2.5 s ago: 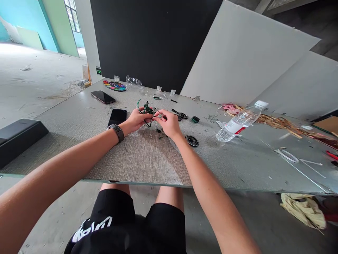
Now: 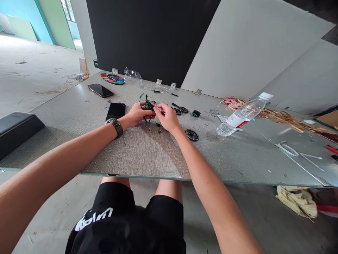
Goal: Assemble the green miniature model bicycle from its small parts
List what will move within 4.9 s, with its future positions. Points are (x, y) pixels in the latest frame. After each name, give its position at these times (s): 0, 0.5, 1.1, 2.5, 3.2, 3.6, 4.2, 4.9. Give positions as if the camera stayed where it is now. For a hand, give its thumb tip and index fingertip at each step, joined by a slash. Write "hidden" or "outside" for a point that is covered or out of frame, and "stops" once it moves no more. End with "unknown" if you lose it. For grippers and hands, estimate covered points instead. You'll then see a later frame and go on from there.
left hand: (156, 113)/(154, 106) (157, 116)/(155, 110) (157, 116)/(155, 110) (155, 116)/(153, 113) (155, 116)/(154, 113) (156, 117)/(154, 112) (154, 116)/(153, 111) (156, 115)/(155, 109)
right hand: (153, 107)/(155, 111) (153, 110)/(157, 113) (154, 110)/(156, 113) (154, 111)/(156, 113) (154, 111)/(156, 113) (158, 105)/(158, 108) (155, 107)/(155, 111) (167, 101)/(165, 106)

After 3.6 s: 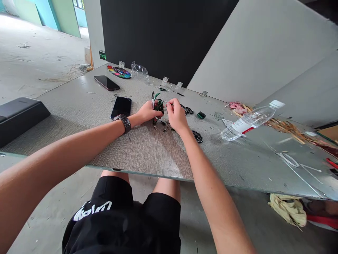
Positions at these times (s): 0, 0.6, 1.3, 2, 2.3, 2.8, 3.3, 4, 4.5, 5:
left hand: (162, 116)/(161, 110) (161, 114)/(160, 109) (163, 113)/(162, 107) (164, 113)/(162, 107) (164, 112)/(162, 107) (162, 112)/(162, 107) (163, 114)/(163, 105) (164, 112)/(160, 103) (163, 106)/(160, 105) (161, 106)/(155, 102)
right hand: (167, 103)/(166, 107) (162, 105)/(161, 109) (176, 99)/(173, 105) (162, 107)/(164, 110) (165, 104)/(165, 108) (162, 109)/(163, 110) (163, 108)/(163, 109) stops

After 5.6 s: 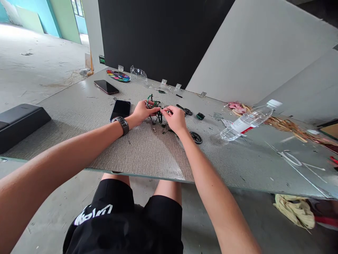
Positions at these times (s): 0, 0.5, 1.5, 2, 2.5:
left hand: (160, 108)/(154, 105) (161, 109)/(155, 104) (143, 107)/(138, 101) (133, 110)/(130, 108) unknown

